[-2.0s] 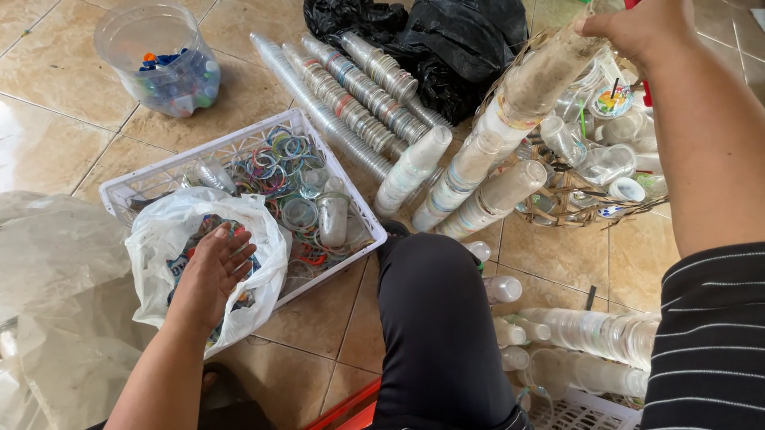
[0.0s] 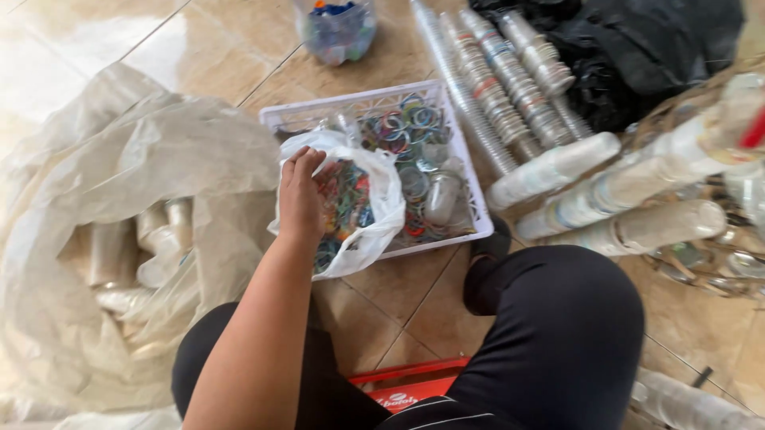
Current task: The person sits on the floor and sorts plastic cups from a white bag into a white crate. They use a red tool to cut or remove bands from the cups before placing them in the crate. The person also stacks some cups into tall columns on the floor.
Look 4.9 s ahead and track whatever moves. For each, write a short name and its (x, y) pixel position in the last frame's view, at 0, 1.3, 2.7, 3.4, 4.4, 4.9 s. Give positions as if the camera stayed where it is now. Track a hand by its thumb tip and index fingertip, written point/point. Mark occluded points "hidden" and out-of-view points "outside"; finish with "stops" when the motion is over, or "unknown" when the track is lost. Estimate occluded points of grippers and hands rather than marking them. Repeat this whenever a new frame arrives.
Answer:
red-handled cutter knife: (753, 129) (413, 149) (448, 154) (469, 183) (374, 196) (369, 190)
clear plastic cup: (433, 156) hidden (410, 136) (424, 162) (347, 176) (336, 179)
left hand: (312, 150)/(308, 146) (339, 169)/(336, 158) (337, 188)/(340, 174) (363, 180)/(346, 176) (372, 202)/(340, 138) (361, 200)/(334, 157)
right hand: (715, 24)/(704, 35) (398, 149)/(407, 153) (425, 138)/(432, 144) (430, 171)/(432, 164) (379, 199)/(368, 182) (372, 196)/(360, 182)

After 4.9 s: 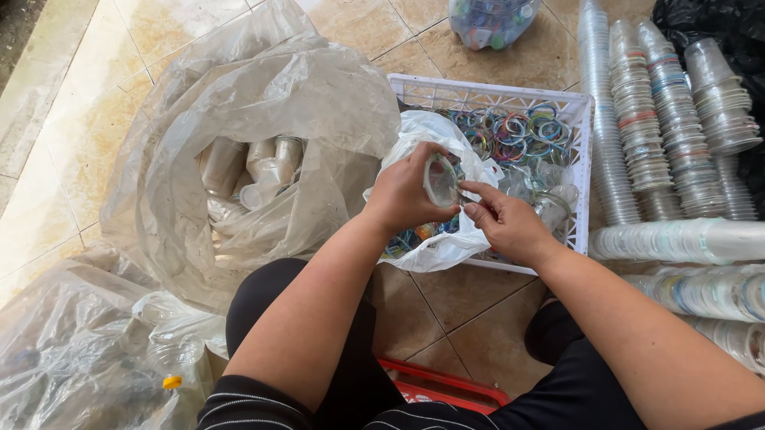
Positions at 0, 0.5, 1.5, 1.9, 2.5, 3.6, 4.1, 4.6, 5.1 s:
red-handled cutter knife: (466, 201) (459, 203) (460, 196) (456, 191) (456, 192) (450, 203) (443, 198) (454, 173) (449, 182)
clear plastic cup: (439, 180) (438, 181) (430, 174) (427, 180) (430, 176) (430, 189) (419, 179) (423, 181) (419, 173)
left hand: (456, 210)/(443, 155) (453, 211)/(443, 154) (457, 204)/(436, 155) (453, 208)/(436, 163) (453, 207)/(431, 143) (440, 216)/(435, 162) (440, 207)/(424, 168) (442, 210)/(428, 163) (444, 198)/(419, 150)
right hand: (468, 209)/(459, 188) (468, 208)/(457, 183) (471, 201)/(457, 174) (466, 197)/(452, 182) (465, 203)/(453, 177) (451, 209)/(443, 183) (451, 202)/(439, 186) (464, 186)/(454, 171) (457, 192)/(444, 174)

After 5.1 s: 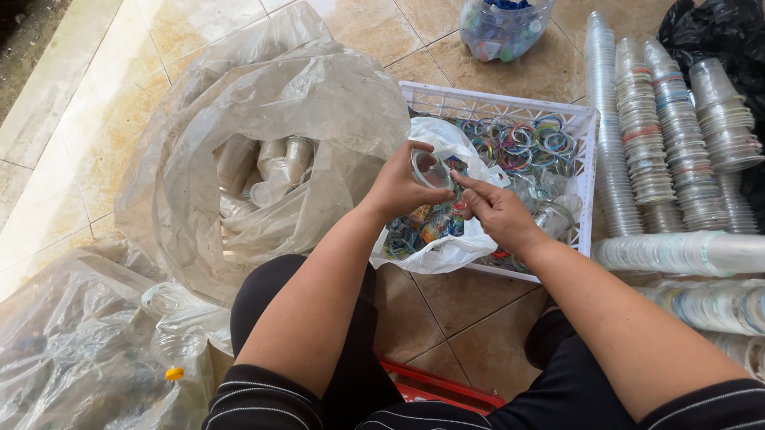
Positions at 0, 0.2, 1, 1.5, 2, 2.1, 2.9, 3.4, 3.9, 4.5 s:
red-handled cutter knife: (458, 182) (469, 170) (449, 187) (458, 177) (444, 189) (444, 188) (458, 171) (495, 235) (512, 221) (505, 204)
clear plastic cup: (429, 171) (430, 173) (424, 178) (430, 168) (424, 176) (423, 177) (434, 180) (449, 174) (461, 172) (453, 179)
left hand: (453, 195)/(430, 150) (451, 199)/(434, 157) (438, 198)/(431, 170) (463, 194)/(424, 131) (443, 200)/(425, 169) (440, 202)/(427, 173) (451, 206)/(438, 158) (438, 146)/(434, 141) (450, 180)/(440, 144) (472, 200)/(459, 179)
right hand: (465, 191)/(453, 174) (474, 182)/(464, 166) (457, 196)/(446, 181) (466, 186)/(454, 172) (456, 199)/(444, 184) (459, 198)/(446, 183) (468, 186)/(457, 169) (461, 195)/(461, 187) (474, 196)/(483, 178) (473, 189)/(475, 187)

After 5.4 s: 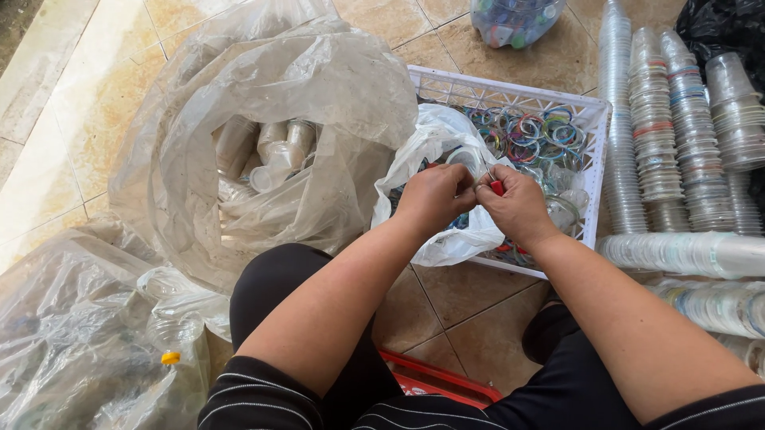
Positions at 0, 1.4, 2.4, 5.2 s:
red-handled cutter knife: (498, 191) (541, 188) (490, 194) (508, 209)
clear plastic cup: (466, 167) (485, 172) (461, 187) (473, 177)
left hand: (472, 192)/(469, 188) (447, 168)/(446, 164) (450, 211)/(454, 201) unknown
right hand: (484, 191)/(481, 190) (504, 162)/(515, 153) (469, 207)/(470, 205) (486, 180)/(489, 174)

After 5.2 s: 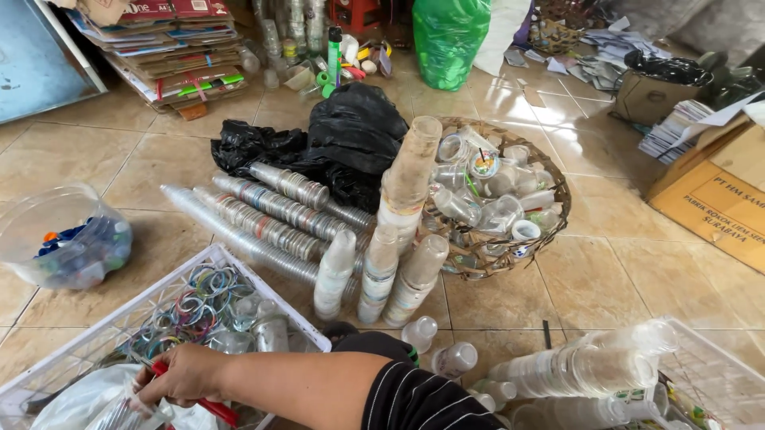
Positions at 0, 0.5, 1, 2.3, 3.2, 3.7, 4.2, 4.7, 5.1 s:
red-handled cutter knife: (191, 392) (164, 360) (234, 310) (271, 343) (186, 375) (182, 390) (171, 392) (232, 379) (208, 384)
clear plastic cup: (124, 413) (133, 395) (183, 329) (200, 393) (170, 415) outside outside (168, 429) outside
right hand: (139, 403)/(142, 391) (157, 382)/(156, 381) (217, 316)/(224, 320) (216, 356)/(201, 349) (179, 383)/(167, 381) (182, 395)/(167, 390) (180, 397)/(162, 397) (172, 382)/(155, 379) (163, 384)/(147, 383)

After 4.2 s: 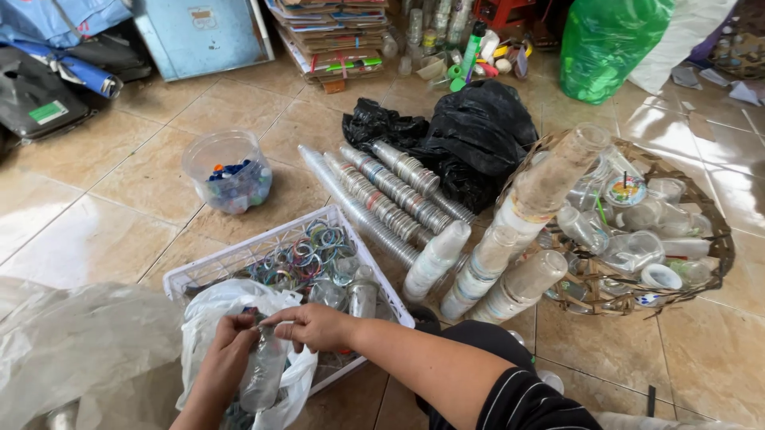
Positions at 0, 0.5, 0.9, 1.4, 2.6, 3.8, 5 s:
red-handled cutter knife: (273, 325) (321, 331) (302, 328) (280, 316) (271, 326) (295, 334) (260, 326)
clear plastic cup: (263, 368) (264, 355) (260, 358) (244, 361) (242, 364) (236, 361) (229, 374)
left hand: (253, 330)/(255, 323) (248, 318)/(259, 319) (240, 316)/(256, 318) (227, 320)/(238, 324) (218, 320)/(231, 329) (206, 323)/(222, 336) (221, 340)/(226, 347)
right hand: (279, 332)/(266, 327) (276, 317)/(263, 310) (269, 316)/(257, 311) (265, 306)/(255, 300) (253, 317)/(240, 312) (252, 313)/(239, 312) (254, 329)/(245, 329)

